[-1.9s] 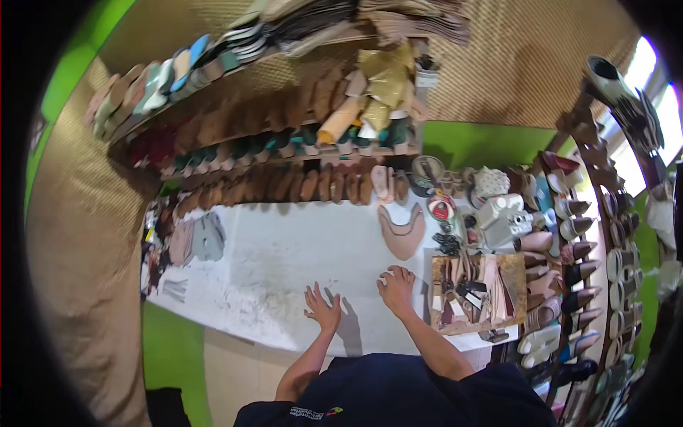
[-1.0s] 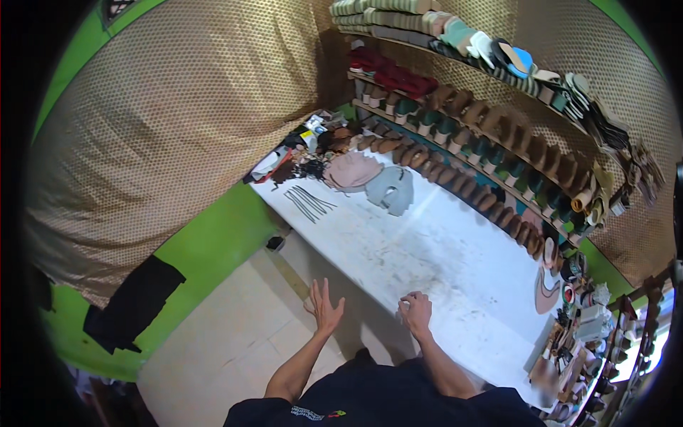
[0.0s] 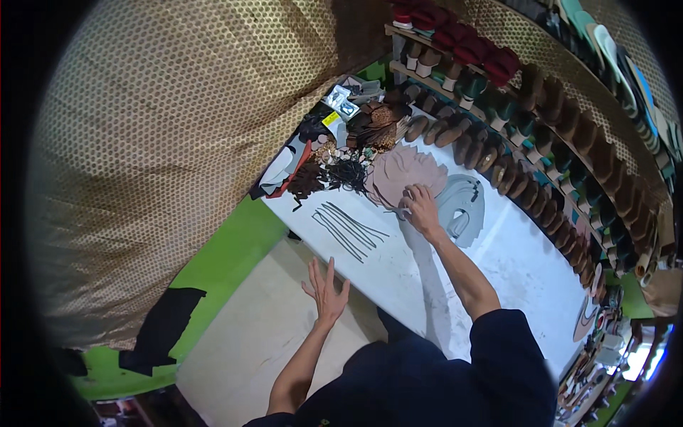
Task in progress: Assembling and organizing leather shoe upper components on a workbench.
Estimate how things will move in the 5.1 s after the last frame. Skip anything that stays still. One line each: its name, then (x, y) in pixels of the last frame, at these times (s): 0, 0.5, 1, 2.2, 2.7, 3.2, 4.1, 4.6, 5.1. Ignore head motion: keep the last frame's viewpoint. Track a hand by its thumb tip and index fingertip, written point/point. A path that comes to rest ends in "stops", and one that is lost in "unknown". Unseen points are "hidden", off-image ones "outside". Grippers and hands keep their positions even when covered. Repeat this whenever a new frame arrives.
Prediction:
pink U-shaped leather shoe upper: (400, 185) (395, 180) (407, 147) (407, 274) (411, 269) stops
thin black trim cord: (357, 221) (357, 221) (357, 221) (357, 221) (375, 231) (387, 235) (413, 284) stops
left hand: (349, 285)/(331, 259) (380, 237)/(377, 212) (401, 221)/(403, 199) (349, 233)/(352, 218) (366, 233)/(371, 223) (384, 243)/(385, 239) (391, 264)/(392, 259) (390, 243)/(401, 237) (387, 247)/(409, 243)
right hand: (407, 211)/(404, 203) (408, 181)/(411, 180) (425, 146)/(430, 145) (399, 283)/(402, 280) (389, 240)/(391, 239) (393, 237)/(398, 236) (427, 319)/(428, 321) (416, 287)/(420, 286) (399, 260)/(403, 258)

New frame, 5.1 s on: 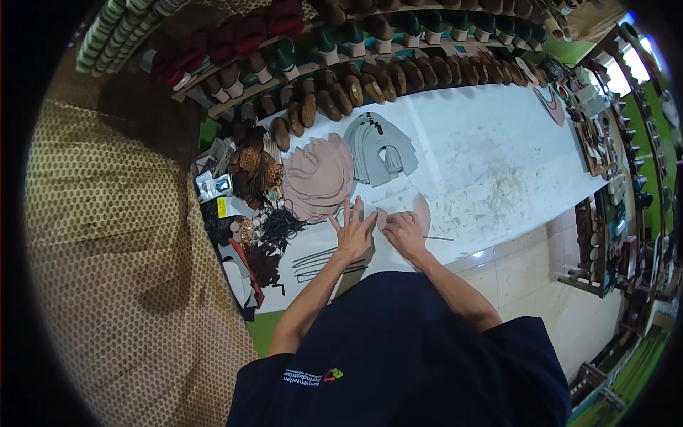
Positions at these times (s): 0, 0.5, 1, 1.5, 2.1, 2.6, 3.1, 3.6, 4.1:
left hand: (367, 233)/(377, 213) (368, 231)/(377, 214) (368, 232)/(377, 211) (371, 230)/(379, 209) (370, 227)/(377, 208) (372, 228)/(383, 210) (373, 229)/(386, 211) (374, 229)/(389, 213) (378, 232)/(391, 216)
right hand: (385, 232)/(386, 227) (382, 210)/(384, 208) (381, 210)/(382, 208) (397, 217)/(399, 213) (397, 221)/(400, 220) stops

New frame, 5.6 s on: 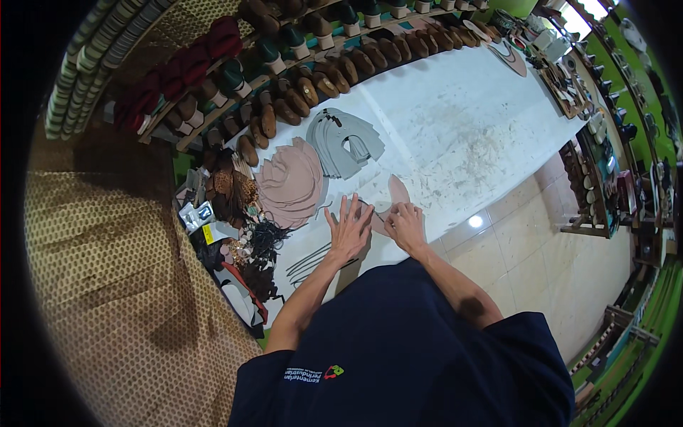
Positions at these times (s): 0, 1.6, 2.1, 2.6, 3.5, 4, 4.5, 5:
left hand: (369, 228)/(372, 205) (373, 231)/(377, 211) (376, 231)/(380, 212) (383, 232)/(379, 212) (386, 229)/(379, 211) (385, 229)/(378, 212) (385, 230)/(382, 210) (386, 231)/(386, 208)
right hand: (388, 223)/(391, 222) (392, 211)/(394, 209) (392, 210)/(394, 207) (402, 219)/(404, 214) (408, 204)/(408, 199) (407, 199)/(408, 196) stops

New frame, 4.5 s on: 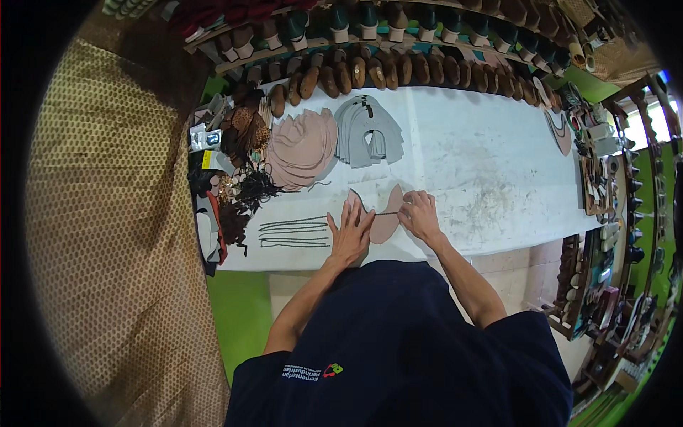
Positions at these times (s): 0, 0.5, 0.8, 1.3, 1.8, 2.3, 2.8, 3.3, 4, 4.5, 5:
right hand: (401, 215)/(404, 212) (400, 211)/(404, 209) (399, 208)/(403, 206) (398, 205)/(400, 202) (396, 202)/(399, 199) (394, 202)/(397, 198) (393, 200)/(395, 196) (393, 198)/(394, 192) (406, 194)/(405, 184) (397, 191)/(396, 188) (398, 190)/(396, 185)

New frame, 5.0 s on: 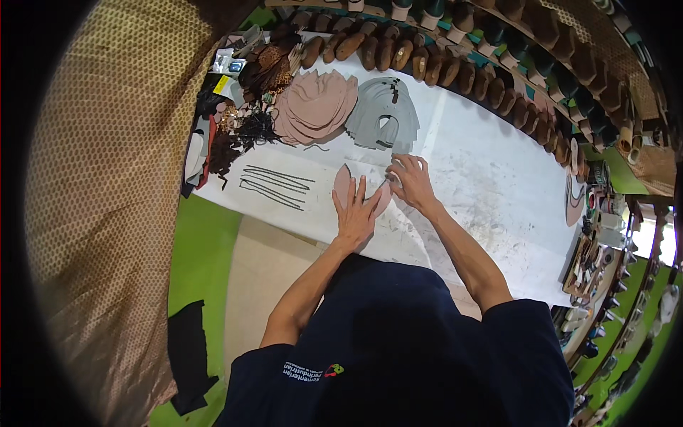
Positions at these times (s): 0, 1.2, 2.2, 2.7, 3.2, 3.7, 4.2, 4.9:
left hand: (371, 211)/(381, 190) (374, 212)/(383, 188) (375, 210)/(385, 183) (375, 209)/(387, 181) (376, 209)/(387, 181) (369, 212)/(362, 174) (352, 216)/(348, 189) (348, 216)/(352, 191)

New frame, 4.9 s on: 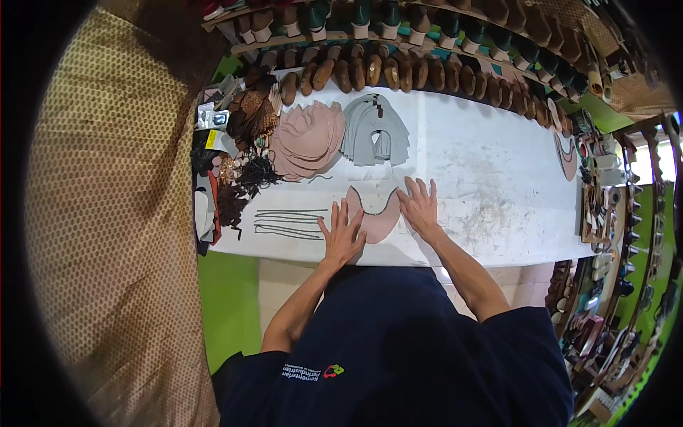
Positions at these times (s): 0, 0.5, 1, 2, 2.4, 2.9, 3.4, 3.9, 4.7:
pink U-shaped leather shoe upper: (375, 226) (375, 226) (375, 226) (375, 226) (375, 226) (375, 226) (395, 225) (481, 257) (541, 234)
thin black trim cord: (375, 213) (375, 213) (375, 213) (375, 213) (375, 213) (375, 213) (398, 215) (486, 250) (548, 227)
left hand: (365, 234)/(362, 210) (359, 231)/(357, 206) (355, 218)/(356, 193) (355, 213)/(356, 188) (354, 213)/(356, 188) (355, 215)/(348, 203) (377, 206)/(371, 206) (476, 243)/(465, 238) (545, 223)/(536, 220)
right hand: (403, 202)/(399, 190) (404, 201)/(401, 191) (394, 211)/(394, 190) (366, 231)/(366, 209) (367, 225)/(372, 206) (393, 218)/(401, 213) (424, 226)/(427, 226) (509, 267)/(510, 266) (566, 241)/(566, 240)

